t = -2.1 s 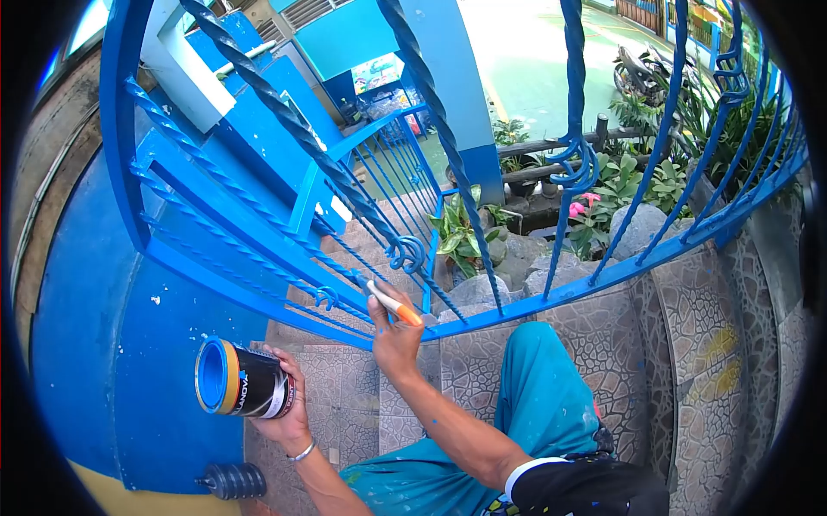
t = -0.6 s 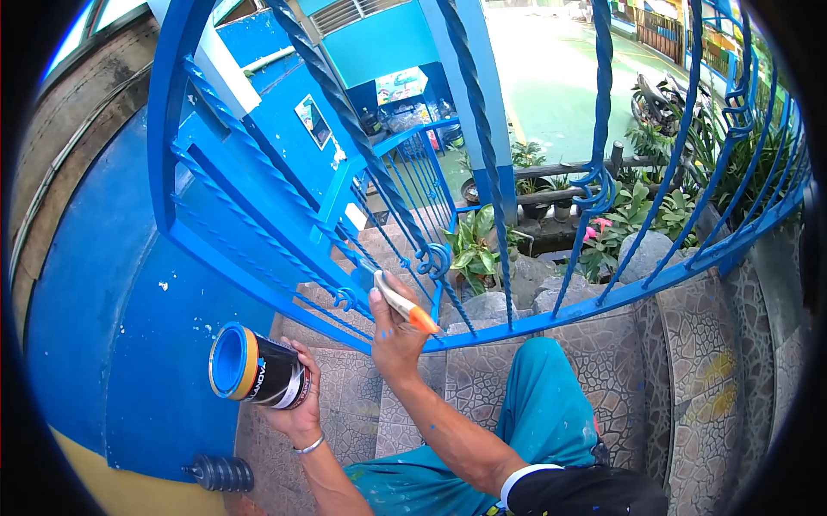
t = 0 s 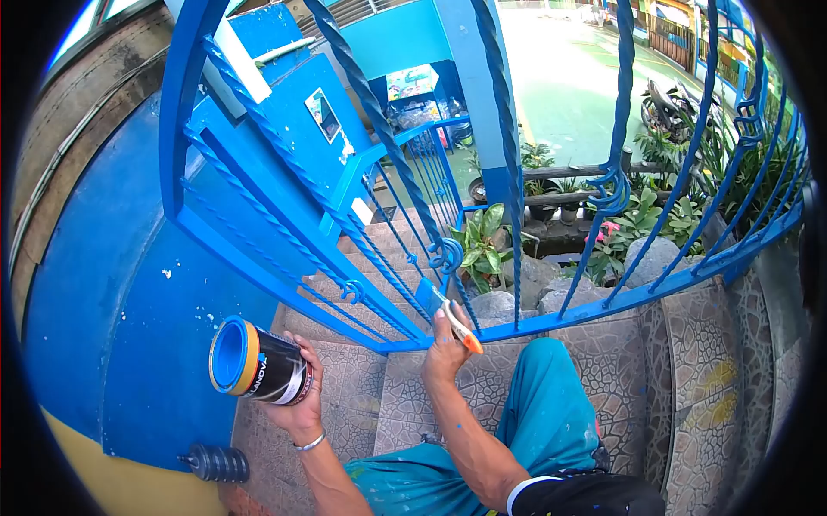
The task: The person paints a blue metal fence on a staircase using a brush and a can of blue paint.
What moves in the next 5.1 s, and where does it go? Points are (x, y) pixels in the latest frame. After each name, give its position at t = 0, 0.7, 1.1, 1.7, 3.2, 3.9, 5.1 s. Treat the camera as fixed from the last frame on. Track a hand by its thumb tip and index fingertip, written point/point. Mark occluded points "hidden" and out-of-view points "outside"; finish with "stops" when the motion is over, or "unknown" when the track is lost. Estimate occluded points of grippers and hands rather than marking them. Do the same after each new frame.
black can of blue paint: (261, 364) (261, 363) (261, 362) (260, 361) (264, 360) (264, 359) (317, 346)
paintbrush with orange-tipped handle: (448, 315) (400, 269) (401, 284) (422, 290) (435, 300) (445, 325) (224, 305)
right hand: (436, 310)/(447, 300) (391, 267)/(403, 253) (381, 275)/(390, 261) (416, 284)/(428, 270) (429, 299)/(441, 282) (436, 323)/(443, 313) (230, 330)/(232, 298)

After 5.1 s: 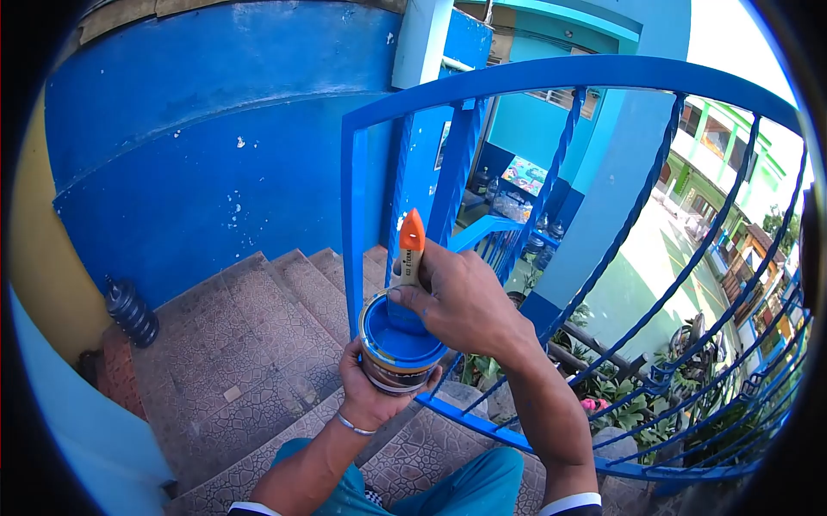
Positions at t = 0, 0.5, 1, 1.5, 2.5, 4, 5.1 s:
black can of blue paint: (402, 346) (402, 342) (388, 335) (362, 330) (352, 332) (359, 329) (360, 331)
paintbrush with orange-tipped handle: (408, 267) (469, 253) (557, 357) (460, 421) (450, 416) (461, 408) (450, 404)
left hand: (358, 336)/(408, 325) (357, 336)/(406, 323) (354, 329)/(414, 323) (350, 326)/(392, 315) (346, 326)/(383, 313) (354, 326)/(391, 313) (358, 327)/(395, 316)
right hand: (399, 293)/(416, 267) (451, 261)/(472, 246) (564, 355)/(570, 351) (458, 416)/(464, 415) (451, 409)/(455, 408) (459, 402)/(461, 401) (447, 401)/(453, 400)

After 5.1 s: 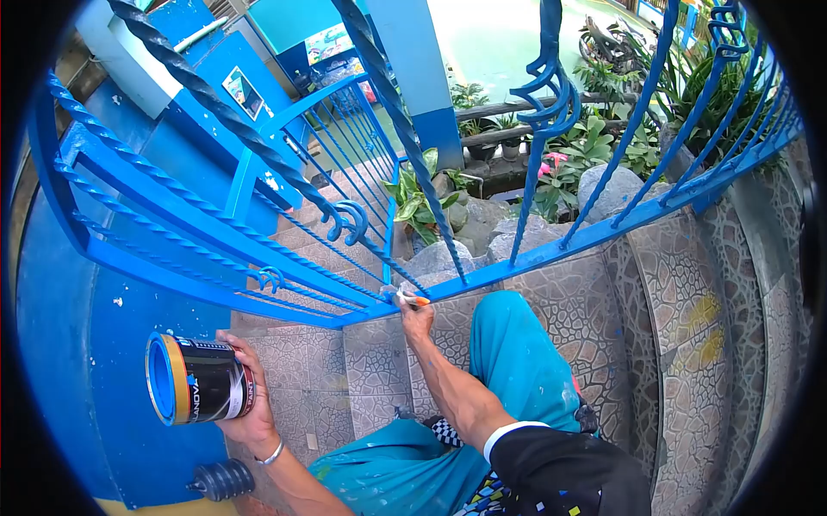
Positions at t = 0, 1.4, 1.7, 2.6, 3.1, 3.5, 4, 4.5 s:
right hand: (399, 299)/(405, 291) (401, 297)/(406, 288) (391, 301)/(395, 293) (379, 307)/(383, 295) (389, 302)/(393, 292) (397, 301)/(402, 291) (388, 300)/(392, 290) (385, 293)/(389, 281)

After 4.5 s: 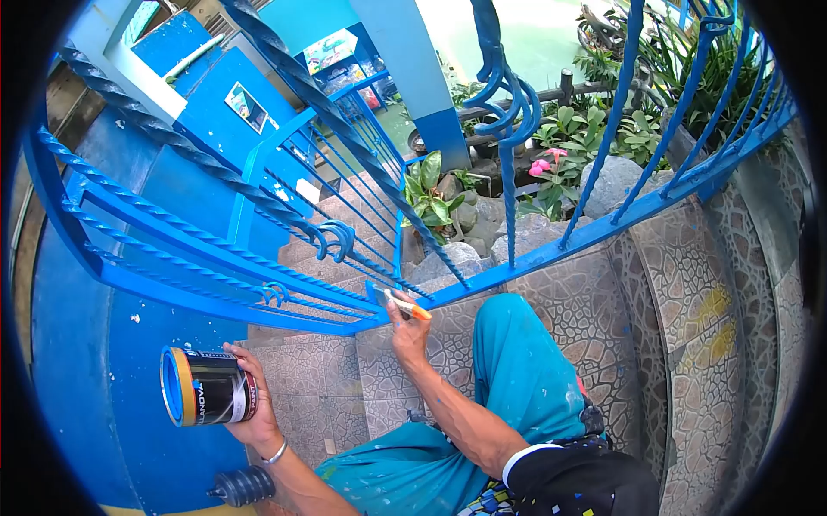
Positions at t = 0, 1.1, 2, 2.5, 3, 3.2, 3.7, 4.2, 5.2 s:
paintbrush with orange-tipped handle: (398, 302) (381, 298) (334, 302) (407, 307) (351, 299) (387, 296) (378, 305) (425, 309) (410, 313)
right hand: (384, 301)/(388, 289) (365, 298)/(370, 286) (317, 304)/(321, 285) (391, 298)/(396, 289) (350, 299)/(349, 285) (383, 294)/(386, 284) (373, 305)/(375, 291) (414, 306)/(420, 298) (407, 314)/(412, 307)

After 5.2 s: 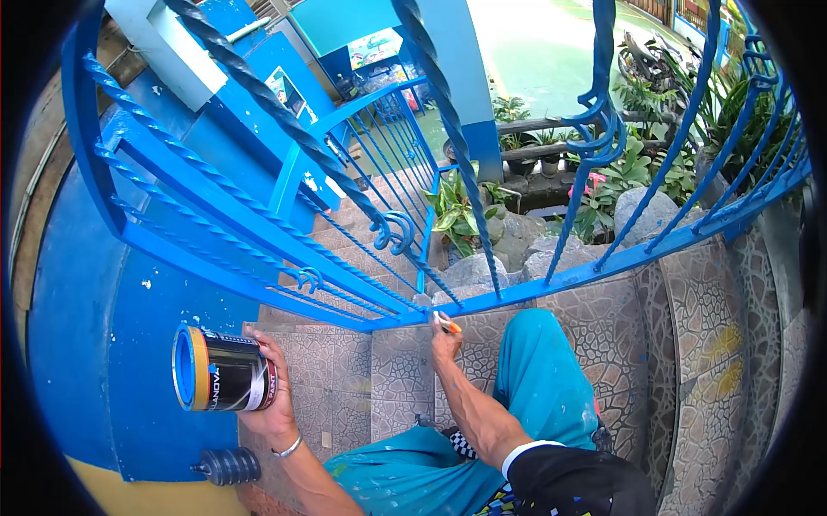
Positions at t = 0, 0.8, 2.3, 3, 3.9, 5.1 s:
paintbrush with orange-tipped handle: (437, 317) (418, 324) (364, 305) (355, 297) (359, 308) (446, 344)
right hand: (433, 318)/(439, 311) (406, 325)/(413, 313) (353, 305)/(357, 293) (346, 301)/(347, 289) (351, 308)/(353, 297) (446, 338)/(444, 330)

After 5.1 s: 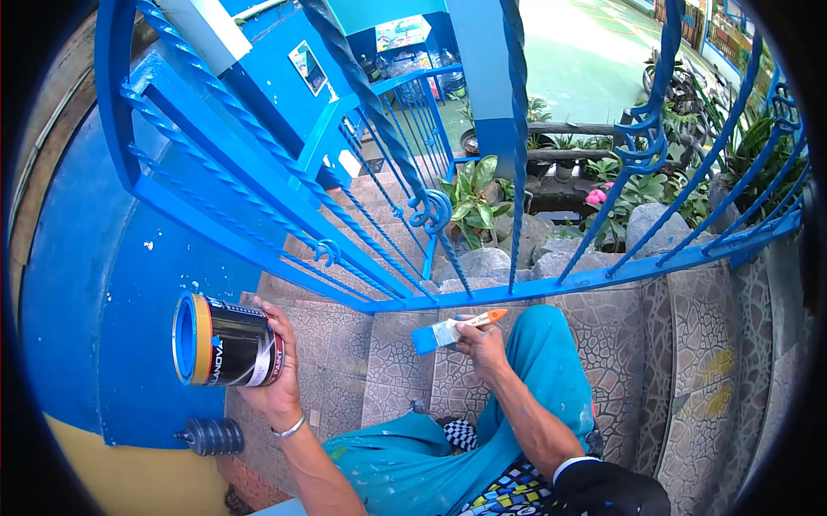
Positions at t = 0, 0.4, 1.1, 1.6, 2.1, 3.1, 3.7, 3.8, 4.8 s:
black can of blue paint: (227, 342) (228, 346) (211, 356) (240, 421) (263, 409) (321, 311) (316, 313) (313, 312) (309, 315)
paintbrush with orange-tipped handle: (456, 330) (471, 361) (504, 359) (530, 352) (580, 299) (183, 269) (213, 251) (212, 232) (226, 199)
left hand: (218, 347)/(247, 301) (217, 352)/(247, 303) (195, 371)/(219, 317) (227, 438)/(245, 385) (247, 424)/(266, 372) (279, 330)/(308, 287) (274, 333)/(300, 289) (270, 334)/(300, 288) (280, 331)/(321, 287)
right hand: (458, 325)/(456, 317) (469, 356)/(468, 347) (510, 353)/(498, 348) (535, 349)/(524, 337) (595, 301)/(581, 270) (188, 305)/(193, 267) (215, 288)/(223, 254) (211, 271)/(223, 237) (234, 261)/(206, 199)

